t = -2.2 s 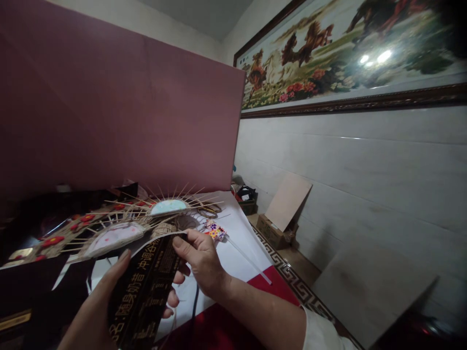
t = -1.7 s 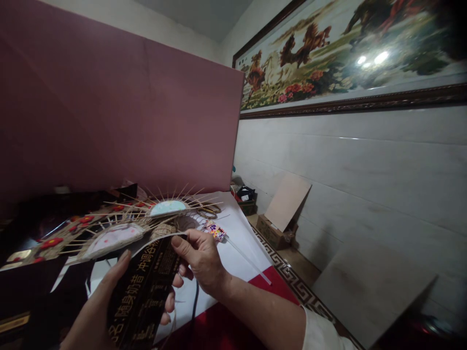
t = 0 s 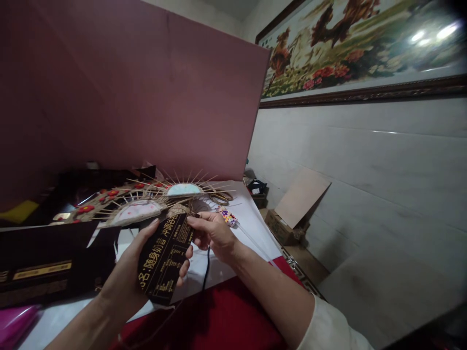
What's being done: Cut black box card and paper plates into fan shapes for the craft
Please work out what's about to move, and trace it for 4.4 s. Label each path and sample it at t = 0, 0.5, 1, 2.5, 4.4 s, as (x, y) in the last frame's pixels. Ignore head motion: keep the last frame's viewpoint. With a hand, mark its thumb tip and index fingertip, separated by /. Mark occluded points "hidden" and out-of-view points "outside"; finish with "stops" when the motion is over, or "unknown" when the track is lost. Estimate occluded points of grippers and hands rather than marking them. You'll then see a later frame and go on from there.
black semicircular card with gold print: (166, 257) (176, 245) (177, 243) (174, 238) (173, 239)
left hand: (167, 226)/(189, 230) (167, 224)/(192, 223) (167, 222)/(191, 223) (187, 240)/(179, 231) (189, 236)/(183, 232)
right hand: (187, 218)/(193, 228) (194, 215)/(200, 218) (196, 213)/(201, 216) (198, 204)/(202, 220) (197, 212)/(198, 223)

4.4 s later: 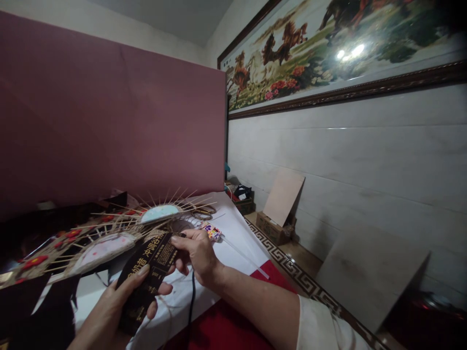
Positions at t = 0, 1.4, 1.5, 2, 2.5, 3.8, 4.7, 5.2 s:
black semicircular card with gold print: (146, 277) (148, 278) (149, 279) (149, 281) (159, 260) (167, 247) (164, 243) (165, 242)
left hand: (163, 270)/(160, 265) (151, 279)/(153, 271) (153, 276)/(154, 271) (164, 271)/(162, 274) unknown
right hand: (172, 239)/(175, 250) (172, 226)/(173, 250) (172, 228)/(175, 250) (167, 247)/(176, 251) (179, 241)/(185, 240) (181, 231)/(184, 238) (183, 234)/(186, 237) (184, 234)/(186, 237)

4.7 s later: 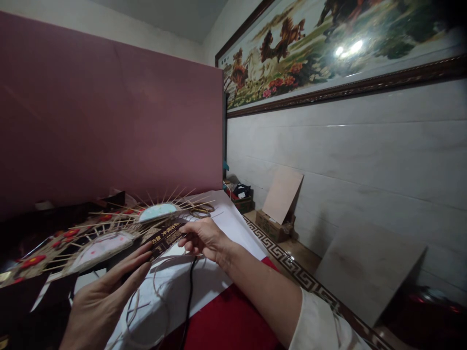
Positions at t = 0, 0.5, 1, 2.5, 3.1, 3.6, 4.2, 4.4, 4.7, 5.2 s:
black semicircular card with gold print: (161, 241) (161, 240) (160, 240) (147, 247) (153, 241) (154, 238) (146, 241) (131, 259) (124, 256) (123, 256)
left hand: (154, 265)/(151, 249) (152, 265)/(151, 250) (152, 266)/(151, 251) (146, 262)/(141, 281) (120, 253)/(142, 269) (133, 259)/(140, 271) (136, 255)/(143, 270) (144, 261)/(152, 277) (137, 263)/(141, 275) (140, 263)/(141, 276)
right hand: (180, 232)/(183, 234) (180, 232)/(182, 234) (180, 231)/(183, 235) (172, 238)/(180, 240) (178, 230)/(184, 235) (178, 229)/(185, 234) (170, 237)/(177, 242) (160, 246)/(168, 254) (178, 218)/(168, 250) (165, 242)/(172, 253)

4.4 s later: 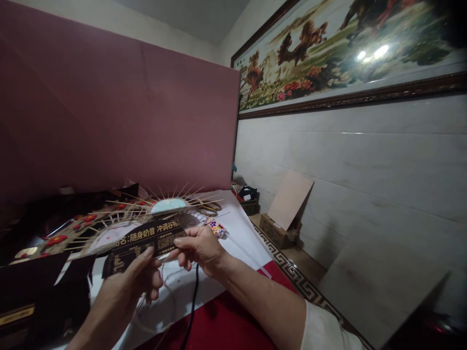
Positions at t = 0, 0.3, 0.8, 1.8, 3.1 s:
black semicircular card with gold print: (145, 246) (140, 243) (139, 243) (148, 262) (150, 268)
left hand: (157, 249)/(163, 265) (151, 251)/(153, 263) (153, 251)/(153, 263) (139, 266)/(142, 256) (138, 244)/(144, 243)
right hand: (172, 237)/(178, 246) (189, 213)/(178, 242) (177, 233)/(182, 245) (179, 253)/(190, 249) (158, 277)/(172, 272)

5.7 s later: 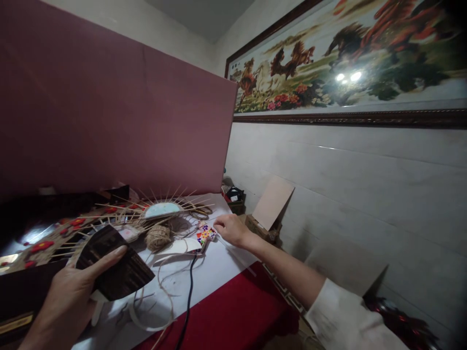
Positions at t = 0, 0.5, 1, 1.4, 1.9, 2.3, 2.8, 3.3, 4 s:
black semicircular card with gold print: hidden (114, 267) (116, 267) (117, 267) (139, 285) (144, 289) stops
gold-handled scissors: (194, 209) (194, 209) (201, 213) (228, 218) (201, 275) (174, 286) stops
right hand: (215, 226)/(214, 231) (199, 217)/(201, 212) (210, 218)/(210, 212) (240, 226)/(232, 212) (212, 322)/(199, 294) (168, 335)/(167, 293) (182, 328)/(165, 290) (175, 336)/(167, 296) (163, 316)/(166, 301)

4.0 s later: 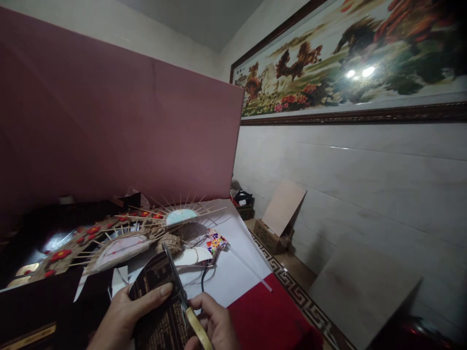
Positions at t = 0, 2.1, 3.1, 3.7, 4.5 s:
black semicircular card with gold print: (159, 306) (156, 292) (175, 294) (180, 272) (190, 271)
gold-handled scissors: (185, 301) (208, 217) (215, 220) stops
left hand: (179, 283)/(170, 287) (174, 272)/(167, 273) (161, 261)/(167, 268) (182, 278)/(185, 287) (163, 260)/(180, 283)
right hand: (176, 338)/(178, 317) (212, 223)/(210, 228) (185, 304)/(196, 300) (193, 278)/(196, 285) (206, 259)/(209, 258)

